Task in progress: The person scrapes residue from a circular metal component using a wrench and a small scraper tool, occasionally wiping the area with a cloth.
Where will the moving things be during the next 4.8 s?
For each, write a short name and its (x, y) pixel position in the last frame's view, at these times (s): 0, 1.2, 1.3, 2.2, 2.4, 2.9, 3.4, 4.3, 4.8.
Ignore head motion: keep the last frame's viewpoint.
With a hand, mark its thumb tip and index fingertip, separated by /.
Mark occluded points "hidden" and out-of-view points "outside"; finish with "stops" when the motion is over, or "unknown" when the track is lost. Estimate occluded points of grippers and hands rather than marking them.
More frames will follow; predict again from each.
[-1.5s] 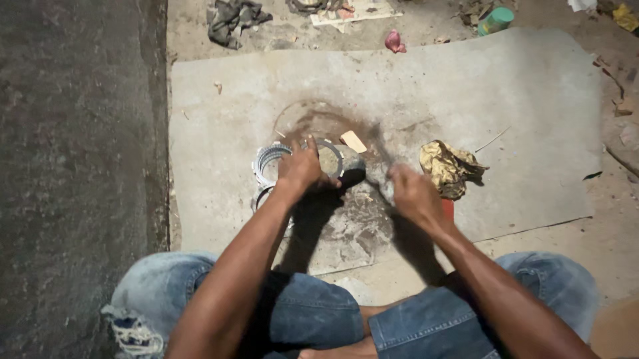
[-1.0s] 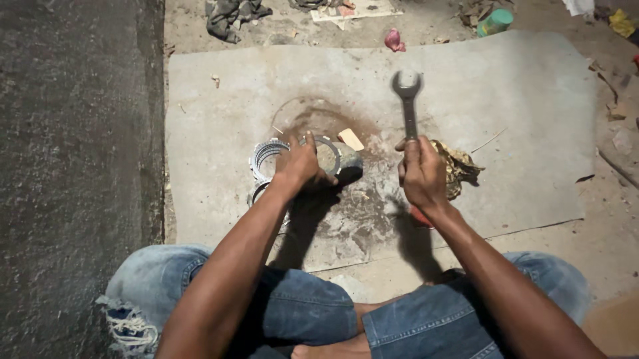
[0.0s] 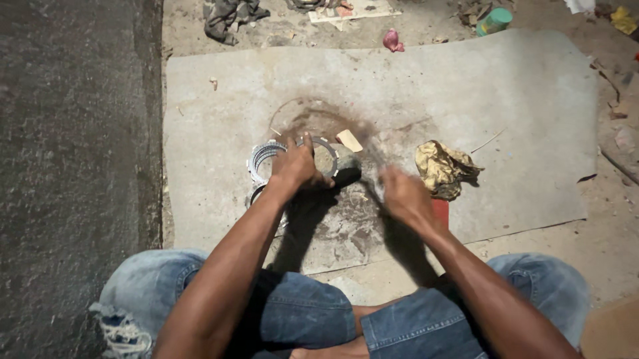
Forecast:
steel open-end wrench: (377, 160) (404, 127) (411, 136) (363, 170) (419, 125) (363, 171) (382, 152) (411, 132) (360, 173)
right hand: (385, 170)/(385, 185) (403, 151)/(395, 158) (404, 156)/(393, 162) (371, 182)/(376, 195) (412, 150)/(402, 154) (373, 184)/(376, 195) (389, 165)/(385, 172) (408, 156)/(397, 162) (368, 182)/(374, 194)

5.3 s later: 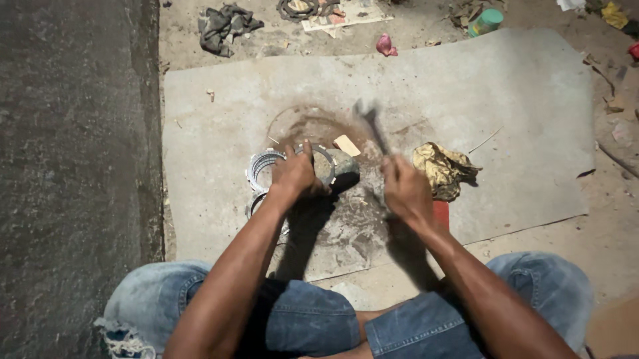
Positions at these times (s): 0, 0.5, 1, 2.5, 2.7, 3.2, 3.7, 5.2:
steel open-end wrench: (380, 143) (390, 148) (361, 174) (364, 168) (399, 149) (361, 173) (381, 148) (372, 166)
right hand: (390, 163)/(386, 176) (388, 166)/(382, 177) (367, 184)/(375, 189) (375, 181)/(372, 189) (392, 168)/(381, 176) (371, 190)/(373, 205) (385, 166)/(375, 174) (373, 177)/(374, 195)

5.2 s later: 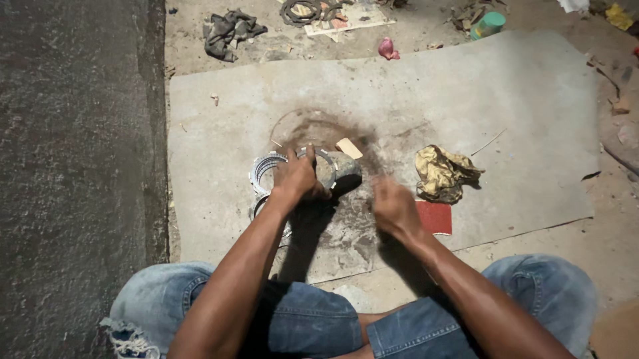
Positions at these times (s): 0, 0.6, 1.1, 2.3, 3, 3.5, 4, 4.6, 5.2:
steel open-end wrench: (374, 168) (375, 159) (356, 186) (368, 163) (369, 165) (357, 188) (380, 160) (368, 179) (412, 146)
left hand: (324, 196)/(309, 144) (317, 196)/(308, 144) (316, 193)/(309, 145) (316, 194)/(309, 145) (318, 197)/(309, 148) (341, 198)/(301, 142) (326, 192)/(295, 146) (320, 193)/(297, 145) (317, 192)/(298, 145)
right hand: (375, 179)/(377, 196) (382, 174)/(380, 189) (366, 198)/(374, 215) (377, 177)/(381, 193) (375, 179)/(378, 192) (365, 201)/(372, 210) (382, 179)/(378, 178) (379, 196)/(381, 201) (403, 168)/(394, 173)

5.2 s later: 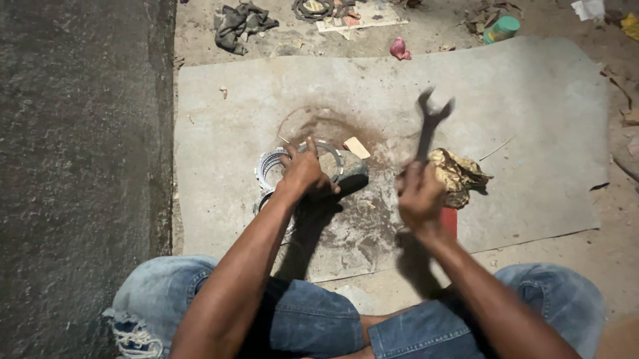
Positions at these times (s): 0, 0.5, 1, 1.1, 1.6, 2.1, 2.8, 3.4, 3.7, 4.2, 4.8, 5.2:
steel open-end wrench: (424, 143) (369, 181) (387, 147) (411, 142) (359, 182) (395, 142) (386, 148) (374, 163) (375, 165) (366, 179) (382, 166) (365, 179)
right hand: (415, 165)/(404, 170) (374, 193)/(377, 209) (397, 173)/(389, 185) (409, 165)/(398, 173) (368, 195)/(374, 209) (397, 165)/(390, 177) (391, 172)/(384, 183) (381, 177)/(380, 193) (380, 180)/(386, 200) (372, 182)/(375, 192) (381, 183)/(381, 197) (370, 188)/(374, 198)

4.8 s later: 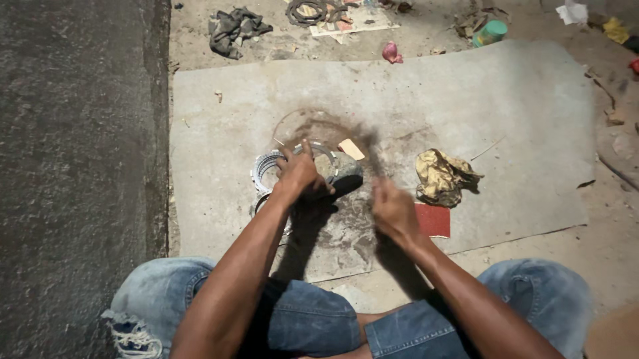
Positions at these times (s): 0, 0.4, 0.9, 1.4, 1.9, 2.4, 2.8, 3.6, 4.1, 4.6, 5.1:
steel open-end wrench: (376, 167) (360, 180) (369, 176) (368, 180) (379, 165) (380, 150) (380, 149) (359, 183) (374, 158) (363, 173) (387, 141)
right hand: (376, 183)/(376, 197) (365, 188)/(370, 198) (382, 188)/(386, 190) (380, 189)/(388, 199) (384, 176)/(382, 185) (388, 169)/(388, 186) (386, 162)/(388, 179) (366, 191)/(378, 209) (381, 170)/(384, 187) (368, 183)/(377, 198) (397, 159)/(393, 172)

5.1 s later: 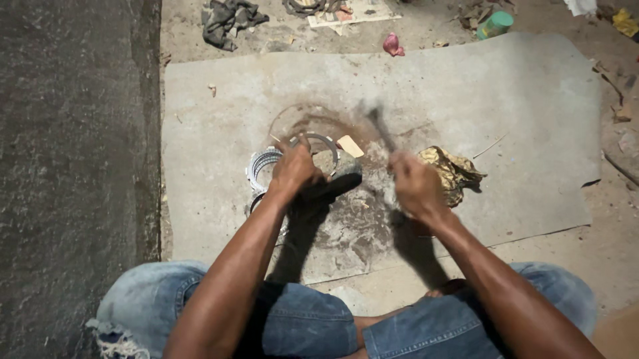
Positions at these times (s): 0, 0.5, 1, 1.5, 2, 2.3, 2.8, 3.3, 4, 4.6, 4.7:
steel open-end wrench: (387, 141) (414, 141) (362, 180) (396, 131) (408, 149) (424, 125) (361, 178) (377, 151) (357, 175) (382, 164) (360, 183)
right hand: (398, 159)/(393, 172) (406, 159)/(397, 169) (369, 193)/(374, 201) (402, 159)/(393, 167) (401, 164)/(389, 183) (417, 149)/(403, 159) (362, 189)/(371, 205) (390, 169)/(382, 179) (370, 187)/(374, 201) (382, 180)/(380, 183) (366, 195)/(371, 209)

